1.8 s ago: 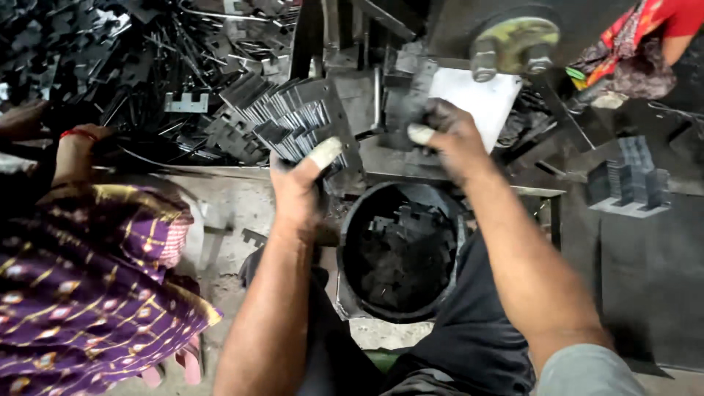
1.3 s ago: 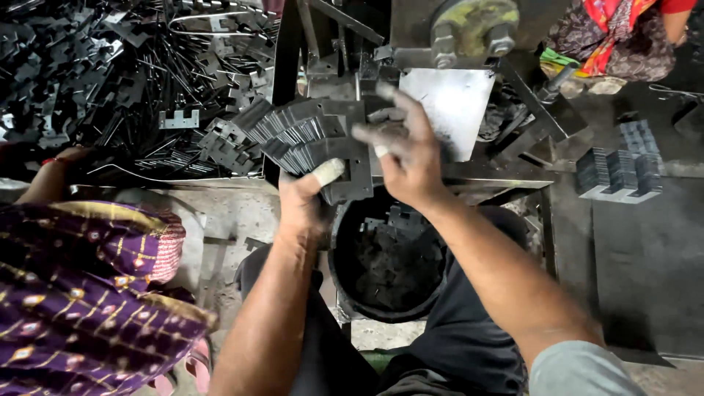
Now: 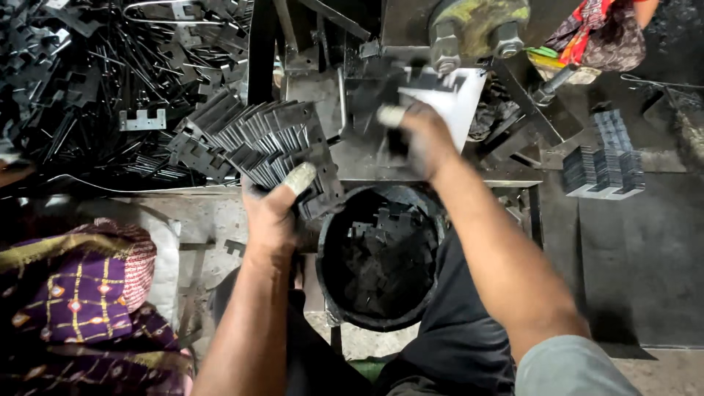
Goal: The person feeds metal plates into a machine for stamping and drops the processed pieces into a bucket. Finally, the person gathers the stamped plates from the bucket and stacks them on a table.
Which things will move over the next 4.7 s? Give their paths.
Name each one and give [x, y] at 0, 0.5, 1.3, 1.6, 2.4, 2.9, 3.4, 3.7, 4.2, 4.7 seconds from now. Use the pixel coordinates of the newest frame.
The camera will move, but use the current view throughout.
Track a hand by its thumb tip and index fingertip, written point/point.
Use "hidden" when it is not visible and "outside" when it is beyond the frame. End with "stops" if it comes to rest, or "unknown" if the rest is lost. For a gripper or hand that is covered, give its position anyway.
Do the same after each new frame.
notched metal plate: hidden hidden [331, 158] [402, 81] hidden hidden hidden hidden hidden hidden
right hand: [380, 118]/[373, 106] [358, 128]/[355, 111] [351, 151]/[342, 134] [417, 77]/[414, 73] [437, 61]/[431, 59] [376, 122]/[371, 108] [370, 107]/[361, 104] [394, 97]/[394, 88] [356, 135]/[346, 120] [441, 57]/[435, 54]

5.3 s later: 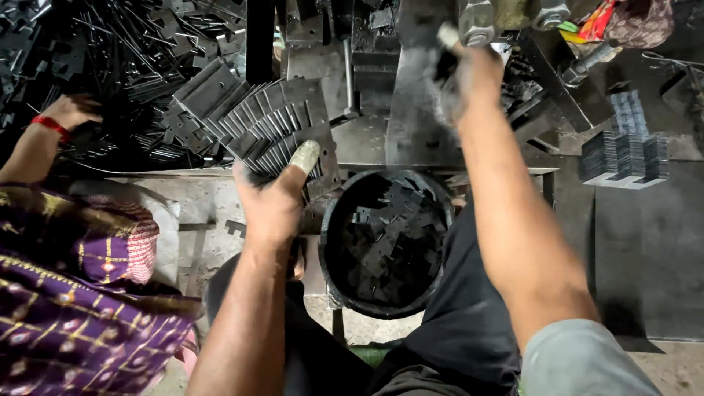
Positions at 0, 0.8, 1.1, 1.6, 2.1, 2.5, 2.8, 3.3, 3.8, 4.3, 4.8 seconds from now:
fanned stack of metal plates: [266, 123] [267, 127] [263, 113] [266, 121] [269, 123] [269, 115] [271, 114] stops
left hand: [304, 159]/[293, 132] [308, 155]/[292, 131] [314, 147]/[289, 126] [311, 152]/[301, 128] [312, 151]/[298, 126] [317, 143]/[301, 124] [302, 143]/[279, 119] [318, 133]/[306, 124] [314, 137]/[306, 120] stops
right hand: [447, 38]/[440, 34] [447, 32]/[442, 30] [365, 109]/[355, 96] [456, 29]/[453, 27] [403, 76]/[399, 70] [399, 65]/[390, 63] [390, 88]/[389, 76] [367, 103]/[359, 95] [456, 36]/[447, 31] [396, 86]/[393, 77] [369, 97]/[355, 95]

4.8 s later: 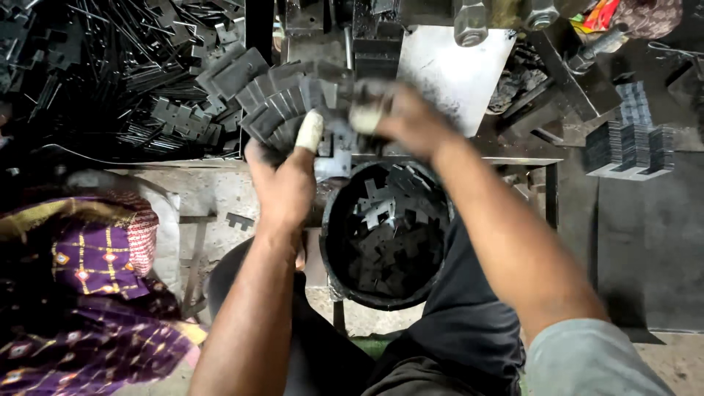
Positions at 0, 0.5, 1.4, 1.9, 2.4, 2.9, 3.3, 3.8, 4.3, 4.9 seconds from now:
fanned stack of metal plates: [275, 101] [279, 101] [283, 101] [276, 95] [271, 95] [289, 94] [276, 93] [285, 89] [308, 101] hidden
notched metal plate: hidden hidden hidden hidden hidden hidden hidden [347, 108] [414, 48] hidden
left hand: [314, 128]/[305, 115] [316, 128]/[304, 109] [317, 131]/[307, 112] [305, 122]/[301, 110] [289, 123]/[282, 114] [315, 119]/[312, 109] [301, 121]/[305, 121] [315, 123]/[309, 112] [323, 130]/[306, 89] [342, 143]/[326, 100]
right hand: [373, 88]/[358, 86] [474, 15]/[462, 15] [395, 59]/[384, 57] [468, 15]/[461, 13] [387, 89]/[381, 72] [393, 65]/[382, 61] [441, 32]/[437, 32] [356, 122]/[346, 101] [432, 29]/[418, 30] [469, 11]/[453, 12]

